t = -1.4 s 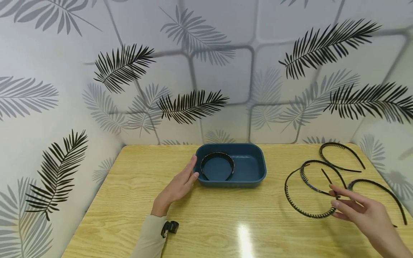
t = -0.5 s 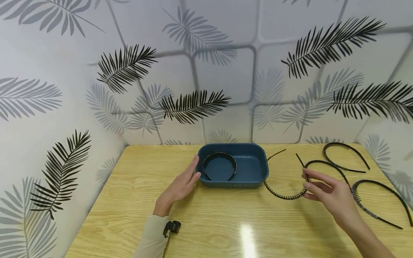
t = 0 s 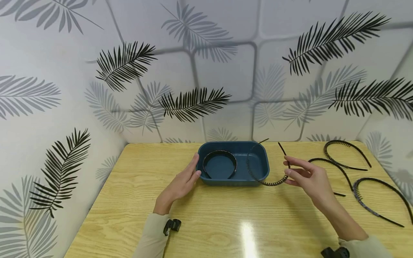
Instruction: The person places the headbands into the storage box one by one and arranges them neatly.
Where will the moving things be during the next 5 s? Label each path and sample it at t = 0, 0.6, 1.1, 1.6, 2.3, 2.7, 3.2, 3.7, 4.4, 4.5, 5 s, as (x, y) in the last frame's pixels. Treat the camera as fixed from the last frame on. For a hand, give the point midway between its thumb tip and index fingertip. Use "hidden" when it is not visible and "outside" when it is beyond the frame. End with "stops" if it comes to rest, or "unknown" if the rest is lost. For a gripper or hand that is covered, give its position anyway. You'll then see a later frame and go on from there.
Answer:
black toothed headband: (268, 164) (251, 157) (238, 152) (228, 154) (223, 158) (220, 160) (219, 164) stops
right hand: (280, 161) (265, 154) (252, 149) (242, 150) (236, 153) (233, 156) (232, 157) (231, 158) (231, 159) (231, 159) (235, 154)

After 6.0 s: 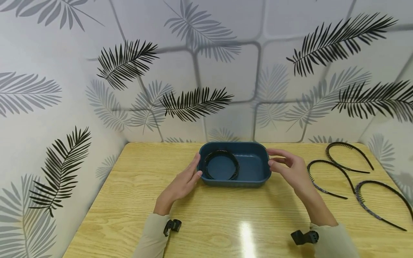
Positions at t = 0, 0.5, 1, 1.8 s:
right hand: (264, 154) (286, 153) (314, 155) (361, 160)

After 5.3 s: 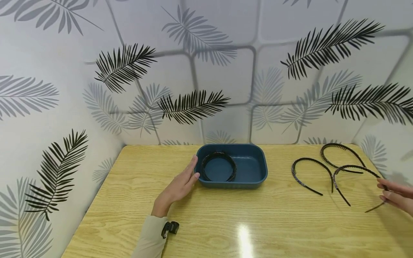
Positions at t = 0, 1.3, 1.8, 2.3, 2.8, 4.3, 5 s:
black headband with gray markings: (359, 186) (321, 169) (306, 164) (286, 158) (264, 152) (224, 158) (218, 163)
right hand: (366, 178) (329, 165) (314, 160) (298, 155) (275, 147) (238, 149) (231, 154)

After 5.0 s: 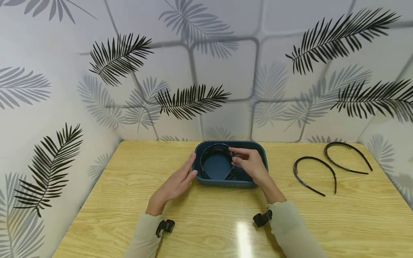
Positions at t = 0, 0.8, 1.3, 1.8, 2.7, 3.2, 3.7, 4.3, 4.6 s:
right hand: (231, 152) (230, 153) (230, 154) (234, 149) (266, 148) (292, 146) (315, 144) (337, 138) (347, 139)

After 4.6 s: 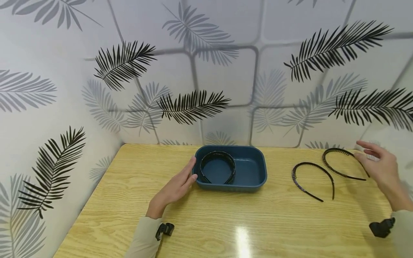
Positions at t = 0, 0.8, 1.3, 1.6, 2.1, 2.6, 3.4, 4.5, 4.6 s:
black comb-toothed headband: (345, 163) (345, 163) (343, 164) (342, 165) (341, 162) (340, 160) (337, 157) (320, 155) (318, 154)
right hand: (345, 145) (347, 153) (345, 157) (346, 159) (348, 159) (349, 157) (344, 153) (329, 152) (327, 152)

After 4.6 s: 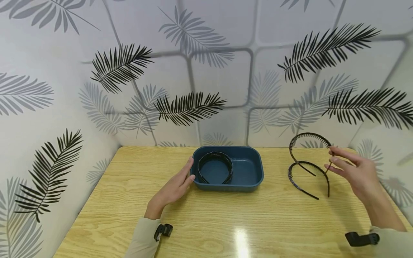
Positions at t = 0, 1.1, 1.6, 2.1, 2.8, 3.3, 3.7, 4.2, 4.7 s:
black comb-toothed headband: (311, 152) (283, 149) (266, 147) (248, 147) (227, 154) (217, 160) (215, 163) stops
right hand: (321, 150) (294, 147) (278, 144) (262, 145) (242, 151) (232, 154) (229, 156) (228, 158) (228, 159)

